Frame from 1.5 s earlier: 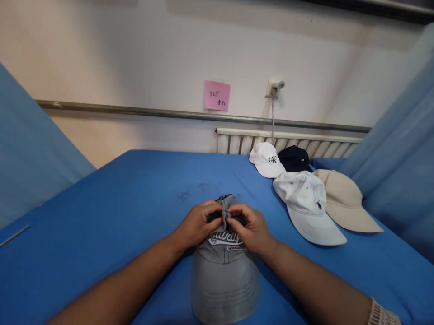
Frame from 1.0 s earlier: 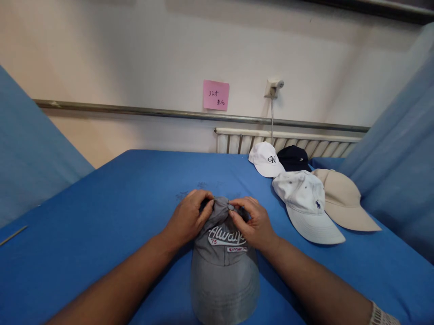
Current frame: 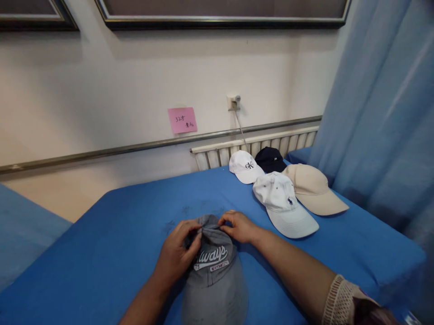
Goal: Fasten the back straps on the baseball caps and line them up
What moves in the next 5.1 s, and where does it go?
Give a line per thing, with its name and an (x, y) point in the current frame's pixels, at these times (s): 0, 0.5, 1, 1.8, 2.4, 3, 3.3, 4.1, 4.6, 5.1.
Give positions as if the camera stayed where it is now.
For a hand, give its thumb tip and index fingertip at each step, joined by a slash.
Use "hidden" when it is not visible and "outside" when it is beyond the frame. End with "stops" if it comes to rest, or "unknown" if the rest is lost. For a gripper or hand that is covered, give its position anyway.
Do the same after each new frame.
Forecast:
gray "Always" baseball cap: (214, 271) (214, 265) (226, 212) (238, 188) (239, 188) (236, 193) stops
left hand: (199, 235)/(203, 228) (203, 230)/(204, 226) (219, 184)/(218, 182) (232, 166)/(231, 166) (234, 166)/(233, 165) (201, 215)/(201, 210) (194, 227)/(197, 223) (200, 232)/(203, 229) stops
right hand: (222, 228)/(218, 228) (226, 219)/(221, 218) (243, 205)/(236, 199) (222, 227)/(227, 221) (228, 218)/(231, 216) (229, 217)/(226, 216) (229, 225)/(222, 224) stops

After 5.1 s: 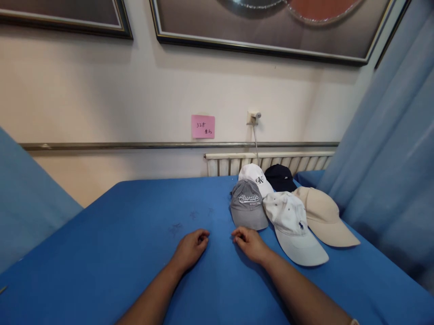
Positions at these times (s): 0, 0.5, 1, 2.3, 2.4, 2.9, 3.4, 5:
left hand: (208, 239)/(211, 237) (207, 239)/(210, 237) (208, 239)/(210, 236) (193, 209)/(131, 190) (199, 208)/(143, 193) (195, 202)/(150, 186) (201, 195)/(177, 173) (206, 198)/(198, 184)
right hand: (237, 239)/(231, 236) (237, 238)/(231, 236) (237, 239)/(231, 236) (272, 203)/(316, 178) (266, 205)/(308, 181) (261, 203)/(298, 180) (254, 194)/(270, 169) (244, 200)/(243, 181)

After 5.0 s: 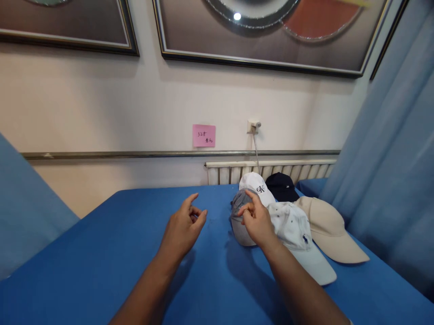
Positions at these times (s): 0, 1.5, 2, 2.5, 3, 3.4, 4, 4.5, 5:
gray "Always" baseball cap: (240, 218) (240, 218) (240, 218) (262, 224) (219, 240) (222, 232) (228, 237) (240, 229) (241, 230)
left hand: (206, 210)/(199, 195) (211, 213)/(209, 203) (225, 247)/(225, 240) (224, 257)/(227, 251) (191, 227)/(195, 223) (180, 228)/(191, 224) (215, 236)/(212, 229) (227, 250)/(224, 233) (230, 249)/(228, 239)
right hand: (246, 212)/(244, 191) (230, 219)/(227, 206) (242, 252)/(243, 247) (257, 232)/(262, 236) (246, 233)/(250, 237) (254, 228)/(255, 231) (244, 244)/(239, 225) (233, 248)/(228, 233) (238, 250)/(232, 232)

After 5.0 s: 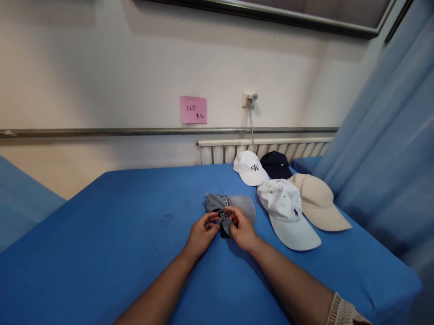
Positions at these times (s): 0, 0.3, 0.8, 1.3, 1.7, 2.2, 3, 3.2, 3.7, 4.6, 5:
left hand: (221, 225)/(219, 216) (222, 225)/(222, 218) (221, 223)/(222, 221) (222, 225)/(223, 217) (222, 226)/(225, 220) (222, 229)/(223, 226) (220, 226)/(222, 224) (219, 225)/(220, 223) (219, 224)/(223, 220) (219, 226)/(223, 222) (219, 225)/(220, 228)
right hand: (229, 225)/(224, 210) (228, 229)/(223, 213) (222, 228)/(220, 217) (223, 226)/(219, 217) (225, 227)/(220, 219) (225, 229)/(217, 223) (224, 226)/(221, 220) stops

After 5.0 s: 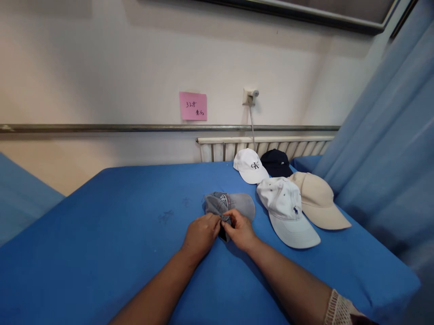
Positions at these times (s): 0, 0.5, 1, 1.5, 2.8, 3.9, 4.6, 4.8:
gray "Always" baseball cap: (228, 207) (227, 206) (227, 206) (227, 206) (227, 207) (203, 235) (123, 212) (122, 214)
left hand: (219, 223)/(220, 226) (215, 216)/(216, 220) (211, 215)/(211, 219) (214, 217)/(220, 213) (203, 210)/(196, 199) (184, 206)/(202, 205) (91, 221)/(91, 217) unknown
right hand: (223, 223)/(223, 217) (221, 224)/(220, 216) (221, 227)/(220, 215) (221, 231)/(218, 221) (229, 214)/(230, 215) (224, 222)/(218, 219) (226, 218)/(226, 214) (256, 200)/(259, 189)

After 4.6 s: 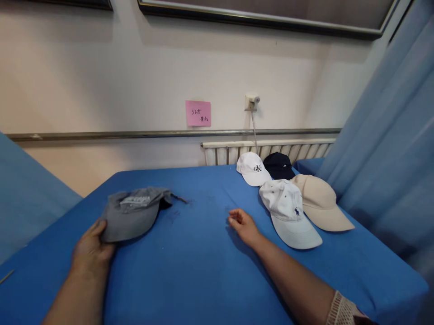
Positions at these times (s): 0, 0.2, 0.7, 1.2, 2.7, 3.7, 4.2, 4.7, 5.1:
gray "Always" baseball cap: (135, 211) (134, 213) (130, 221) stops
white polo-logo baseball cap: (288, 211) (288, 211) (264, 214) (245, 219) (245, 222) (246, 223) (246, 224) (245, 223) (238, 220)
right hand: (229, 218)/(229, 215) (258, 201)/(260, 190) (267, 205)/(263, 192) (226, 233)/(216, 220) (217, 244)/(218, 242) (216, 241)/(218, 244) (215, 254)/(212, 237) (217, 241)/(216, 237) (221, 247)/(216, 248)

